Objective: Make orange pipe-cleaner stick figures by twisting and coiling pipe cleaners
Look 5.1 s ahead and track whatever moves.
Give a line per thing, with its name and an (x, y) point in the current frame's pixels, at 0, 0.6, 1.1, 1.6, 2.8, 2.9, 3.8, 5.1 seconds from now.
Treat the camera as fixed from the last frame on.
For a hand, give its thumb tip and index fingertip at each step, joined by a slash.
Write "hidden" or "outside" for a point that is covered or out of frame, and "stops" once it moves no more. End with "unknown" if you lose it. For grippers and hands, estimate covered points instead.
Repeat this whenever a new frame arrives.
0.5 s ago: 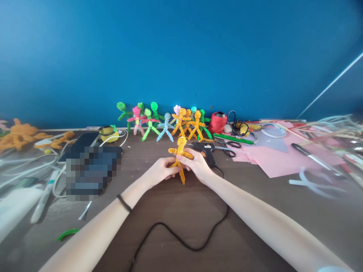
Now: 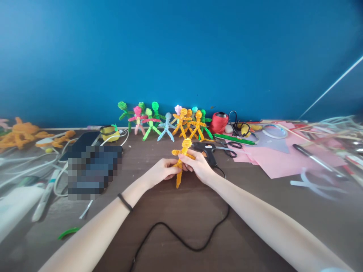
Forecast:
orange pipe-cleaner stick figure: (181, 159) (179, 157) (178, 158) (178, 159) (178, 161) (178, 161) (177, 163) (176, 171)
left hand: (183, 169)/(185, 171) (179, 166)/(182, 167) (178, 157)/(180, 169) (178, 158)/(178, 170) (182, 168)/(183, 170) (182, 168)/(182, 170) (184, 168)/(182, 162) (182, 169)/(181, 170)
right hand: (180, 155)/(179, 160) (187, 153)/(177, 146) (185, 155)/(175, 150) (183, 156)/(174, 151) (181, 156)/(173, 152) (181, 156)/(173, 152) (181, 158)/(175, 155) (178, 162)/(176, 158)

